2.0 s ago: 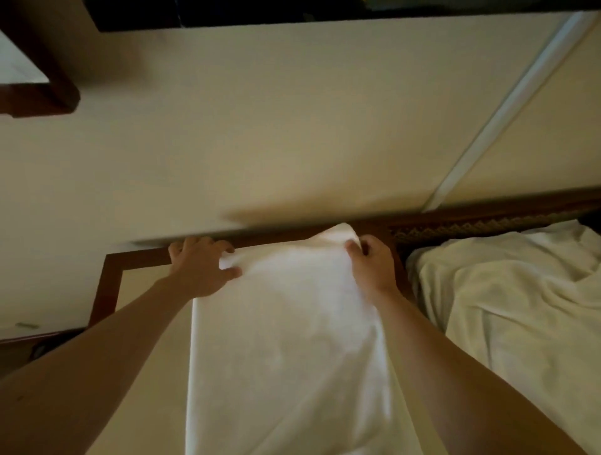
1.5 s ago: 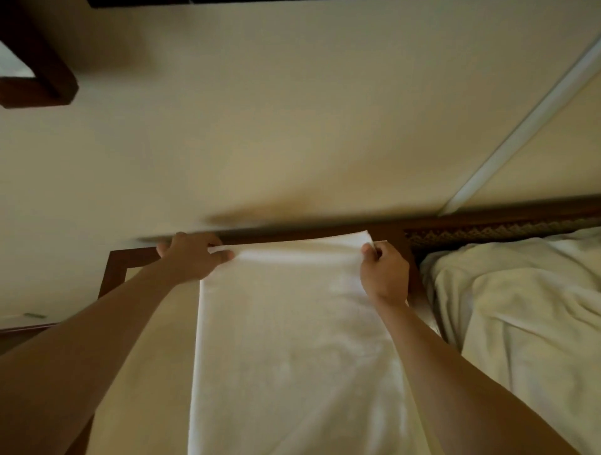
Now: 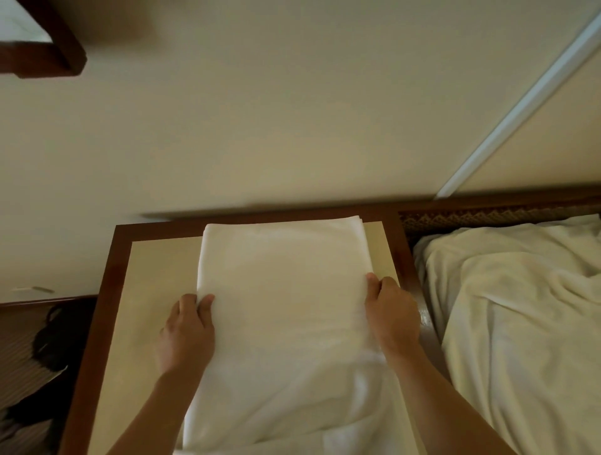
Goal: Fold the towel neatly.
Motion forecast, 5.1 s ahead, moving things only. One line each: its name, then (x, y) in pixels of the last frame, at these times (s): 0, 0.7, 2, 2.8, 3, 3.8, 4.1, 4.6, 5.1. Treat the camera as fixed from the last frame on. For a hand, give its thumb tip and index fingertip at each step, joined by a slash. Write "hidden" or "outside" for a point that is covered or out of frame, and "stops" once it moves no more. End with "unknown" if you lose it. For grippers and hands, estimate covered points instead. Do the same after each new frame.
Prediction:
white hotel towel with gold lettering: (289, 352) (291, 378) outside outside outside (305, 448) outside (302, 452) outside
left hand: (205, 295)/(200, 310) (200, 327)/(198, 344) outside outside outside outside outside outside outside
right hand: (373, 273)/(380, 291) (385, 306)/(389, 311) outside outside outside outside outside outside outside

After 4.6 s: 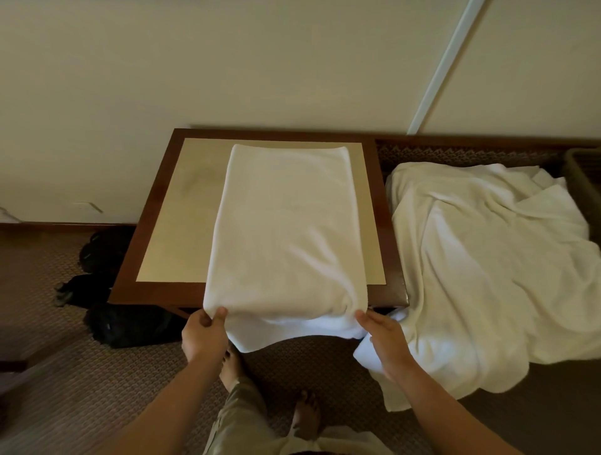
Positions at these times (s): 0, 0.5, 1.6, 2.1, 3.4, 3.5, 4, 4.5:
white hotel towel with gold lettering: (286, 244) (287, 251) (286, 245) (286, 245) (287, 210) (286, 203) (285, 190) (285, 193)
left hand: (219, 307)/(219, 319) (215, 310)/(208, 307) (242, 288)/(226, 261) (278, 274)/(272, 247) (255, 154)/(245, 141) (254, 148)/(244, 134) (252, 128)/(252, 130) (257, 119)/(250, 130)
right hand: (356, 315)/(350, 314) (357, 321)/(370, 334) (345, 286)/(351, 261) (307, 274)/(310, 248) (322, 159)/(335, 145) (323, 151)/(334, 139) (325, 131)/(328, 131) (326, 119)/(329, 134)

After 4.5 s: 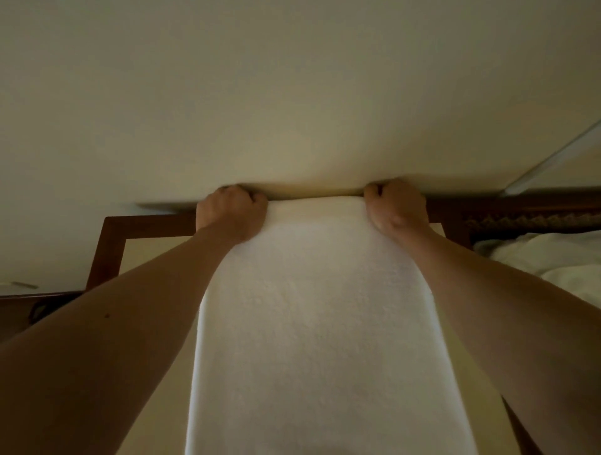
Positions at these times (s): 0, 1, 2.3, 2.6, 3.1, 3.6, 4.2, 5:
white hotel towel with gold lettering: (319, 333) outside outside outside outside outside outside outside
left hand: (255, 189)/(244, 203) outside outside outside outside outside outside outside
right hand: (377, 181)/(383, 208) outside/(422, 419) outside outside outside outside outside outside

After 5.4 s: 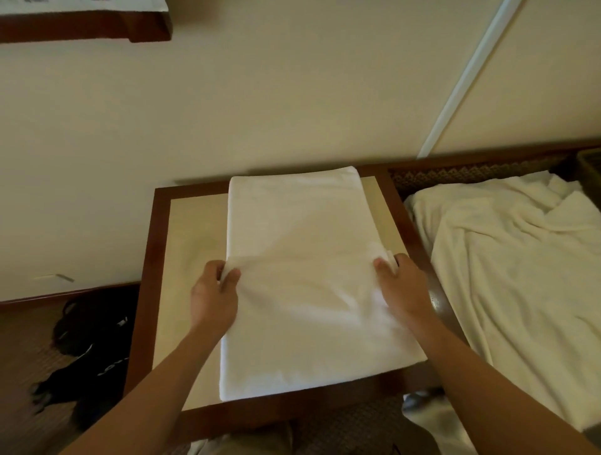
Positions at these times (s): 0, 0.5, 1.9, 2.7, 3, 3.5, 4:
white hotel towel with gold lettering: (305, 280) (310, 283) (319, 321) (327, 329) (325, 326) (368, 412) (349, 353)
left hand: (233, 270)/(227, 268) (238, 319)/(223, 309) (250, 326)/(230, 301) (307, 448)/(283, 376) (253, 452)/(266, 390) outside (237, 300)/(236, 313)
right hand: (378, 260)/(385, 268) (385, 299)/(400, 309) (387, 309)/(403, 285) (402, 401)/(392, 344) (428, 423)/(405, 367) (491, 405)/(493, 400) (455, 304)/(448, 306)

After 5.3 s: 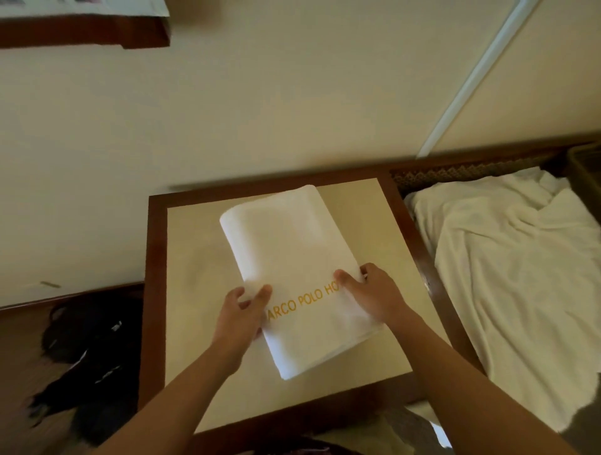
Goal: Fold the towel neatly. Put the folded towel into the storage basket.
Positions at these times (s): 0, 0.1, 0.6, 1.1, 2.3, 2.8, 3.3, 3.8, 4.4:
white hotel towel with gold lettering: (299, 280) (300, 279) (303, 278) (300, 290) outside outside outside outside outside
left hand: (268, 284)/(248, 290) (281, 284)/(261, 288) (275, 281)/(246, 280) (278, 291)/(251, 285) outside outside outside outside outside
right hand: (336, 270)/(356, 280) (335, 274)/(354, 281) (326, 268)/(344, 273) (317, 296)/(328, 288) outside outside outside outside outside

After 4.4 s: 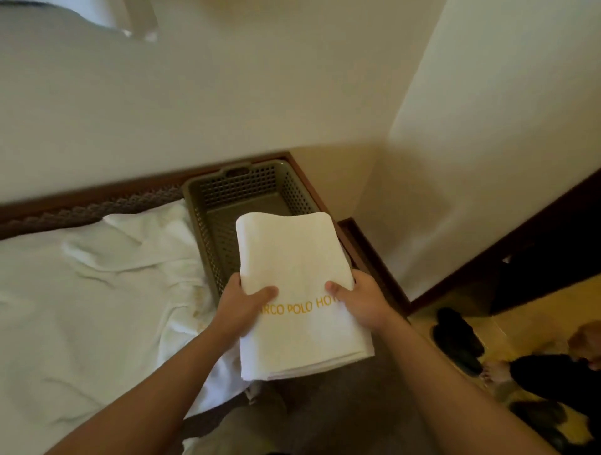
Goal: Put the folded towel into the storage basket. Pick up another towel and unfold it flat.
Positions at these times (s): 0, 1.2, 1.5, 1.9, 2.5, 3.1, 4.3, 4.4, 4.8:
white hotel towel with gold lettering: (299, 296) (267, 244) (267, 249) (268, 240) (264, 245) stops
white hotel towel: (94, 314) (94, 314) (94, 314) (94, 314) (94, 314) (94, 314) (60, 324) (32, 337) outside
left hand: (275, 289)/(255, 278) (251, 272)/(231, 271) (257, 285)/(239, 281) (239, 276)/(235, 270) (89, 365)/(79, 353) (67, 383)/(56, 369) (66, 276)/(77, 273) (58, 279)/(53, 291) outside
right hand: (327, 286)/(330, 281) (298, 266)/(307, 260) (309, 267)/(309, 261) (281, 270)/(279, 241) (135, 331)/(124, 305) (126, 318)/(115, 292) (92, 294)/(97, 280) (83, 298)/(92, 263) outside/(8, 395)

